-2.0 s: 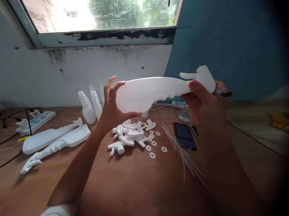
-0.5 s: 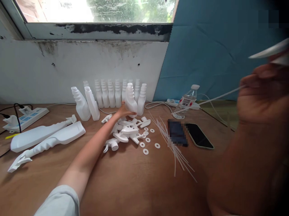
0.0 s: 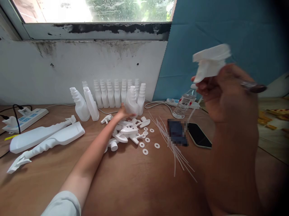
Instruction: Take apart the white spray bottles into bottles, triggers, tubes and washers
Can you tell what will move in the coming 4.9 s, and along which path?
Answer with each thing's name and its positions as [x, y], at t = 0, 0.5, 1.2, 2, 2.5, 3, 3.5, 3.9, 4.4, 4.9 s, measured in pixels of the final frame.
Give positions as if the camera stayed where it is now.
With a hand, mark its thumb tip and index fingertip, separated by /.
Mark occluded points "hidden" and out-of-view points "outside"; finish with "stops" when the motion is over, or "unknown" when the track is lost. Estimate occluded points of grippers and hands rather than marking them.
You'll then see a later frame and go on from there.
white spray trigger head: [211, 60] [135, 101] [119, 87] [119, 101] [125, 106] [131, 108] [128, 107] [129, 107] [131, 111] [135, 111]
clear-handled screwdriver: [251, 87] [158, 106] [171, 99] [174, 94] [157, 114] [153, 124] [156, 121] [160, 119] [166, 112] [163, 106]
thin translucent dip tube: [194, 110] [154, 129] [167, 130] [166, 141] hidden hidden hidden hidden hidden hidden
right hand: [219, 66]/[215, 76] [141, 98]/[141, 105] [152, 93]/[153, 100] [170, 82]/[152, 92] [140, 109]/[147, 110] [142, 111]/[149, 126] [143, 110]/[152, 125] [146, 108]/[162, 123] [152, 102]/[165, 113] [148, 105]/[159, 111]

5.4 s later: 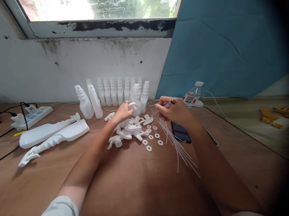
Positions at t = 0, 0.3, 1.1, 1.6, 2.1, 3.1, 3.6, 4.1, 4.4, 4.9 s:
white spray bottle with finger grooves: [67, 134] [67, 134] [67, 134] hidden hidden hidden hidden [192, 104] [174, 111] [170, 137]
white spray trigger head: [132, 107] [127, 110] [124, 112] [124, 112] [124, 112] hidden hidden hidden hidden hidden
white spray trigger head: [29, 158] [29, 158] [29, 158] [29, 158] hidden hidden hidden [263, 47] [217, 67] [216, 67]
clear-handled screwdriver: [168, 105] [171, 117] [158, 127] [167, 124] [170, 123] hidden hidden hidden [215, 104] [174, 90]
white spray trigger head: [132, 128] [132, 128] [132, 128] [132, 128] [132, 128] [132, 128] [132, 128] [141, 137] [145, 153] [145, 153]
left hand: [133, 110]/[132, 106] [127, 113]/[127, 110] [123, 106]/[122, 103] unknown
right hand: [158, 107]/[162, 111] [161, 117]/[165, 122] [154, 129]/[155, 129] [166, 126]/[165, 125] [165, 122]/[165, 123] unknown

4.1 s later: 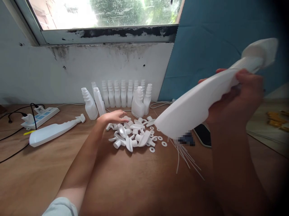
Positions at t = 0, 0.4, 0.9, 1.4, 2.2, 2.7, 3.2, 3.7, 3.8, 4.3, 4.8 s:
white spray bottle with finger grooves: [194, 106] [177, 112] [174, 134] [167, 127] [147, 111] [128, 101] [129, 103] [130, 108] stops
white spray trigger head: [260, 54] [216, 73] [215, 73] [204, 72] hidden hidden [280, 48] [144, 99] [138, 97] [122, 94] [121, 94]
clear-handled screwdriver: hidden [215, 106] [177, 93] [177, 85] hidden hidden [247, 77] [164, 111] [167, 108] [169, 109] [156, 133]
thin translucent dip tube: hidden hidden hidden hidden hidden hidden [209, 112] [168, 132] [172, 131] [168, 126] hidden
white spray trigger head: [144, 139] [148, 153] stops
left hand: [131, 121]/[129, 115] [182, 138]/[171, 111] [183, 142]/[178, 124] [172, 127]/[163, 111] [141, 130]/[151, 104] [134, 105]/[124, 95] unknown
right hand: [237, 74]/[218, 76] [204, 80]/[190, 86] [215, 75]/[172, 91] [194, 84]/[180, 90] unknown

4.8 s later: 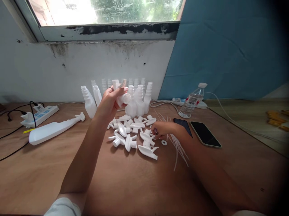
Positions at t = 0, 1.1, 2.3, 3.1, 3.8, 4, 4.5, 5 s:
white spray trigger head: [121, 92] [119, 91] [132, 100] [135, 100] [134, 102] [132, 101] [132, 102] [134, 104]
clear-handled screwdriver: [156, 131] [147, 137] [171, 116] [165, 120] [167, 114] [163, 120] [162, 122] [160, 124]
left hand: [129, 89]/[122, 90] [127, 88]/[121, 90] [140, 97]/[134, 96] [142, 101]/[138, 98] [141, 99]/[137, 99] [138, 96]/[133, 96] [137, 97]/[134, 97] [139, 94]/[135, 98]
right hand: [157, 139]/[156, 137] [147, 147]/[147, 144] [155, 110]/[160, 111] [150, 114]/[158, 120] [155, 105]/[165, 115] [152, 112]/[158, 121] [153, 116]/[159, 122] [151, 119]/[156, 123]

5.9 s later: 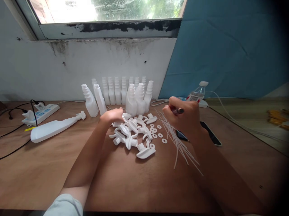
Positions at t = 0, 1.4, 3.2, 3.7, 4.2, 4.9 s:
smooth white spray bottle: [51, 128] [50, 131] [137, 124] [112, 96] [118, 98] [118, 99]
white spray trigger head: [81, 115] [75, 106] [185, 82] [241, 62] outside [186, 76]
clear-handled screwdriver: [177, 110] hidden [211, 101] [243, 94] [272, 88] [220, 85]
thin translucent dip tube: hidden hidden hidden hidden [219, 94] [189, 122]
left hand: [122, 122]/[122, 115] [74, 118]/[70, 117] [152, 123]/[161, 113] [119, 83]/[107, 75] [119, 91]/[113, 84] [117, 86]/[110, 82]

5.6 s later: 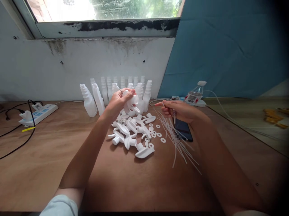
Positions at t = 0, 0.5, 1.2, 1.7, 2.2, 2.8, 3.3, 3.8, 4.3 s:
white spray trigger head: [131, 100] [130, 103] [134, 105] [136, 106] [138, 110] [138, 110] [136, 111] [133, 110] [134, 110]
clear-handled screwdriver: [173, 108] [171, 109] [168, 111] [166, 116] [171, 111] [173, 117] [168, 120] [162, 124] [163, 131]
thin translucent dip tube: [175, 123] [174, 113] hidden hidden hidden hidden hidden hidden hidden
left hand: [137, 89]/[135, 95] [135, 93]/[132, 97] [141, 101]/[136, 101] [141, 101]/[136, 101] [144, 103]/[138, 104] [143, 102]/[138, 103] [138, 102]/[133, 105] [137, 100]/[129, 104] [139, 101]/[131, 105]
right hand: [162, 101]/[156, 106] [171, 94]/[168, 103] [156, 106]/[159, 112] [153, 106]/[161, 120] [158, 99]/[166, 113] [160, 103]/[164, 120] [163, 105]/[151, 114] [144, 123]/[143, 124] [143, 125]/[144, 126]

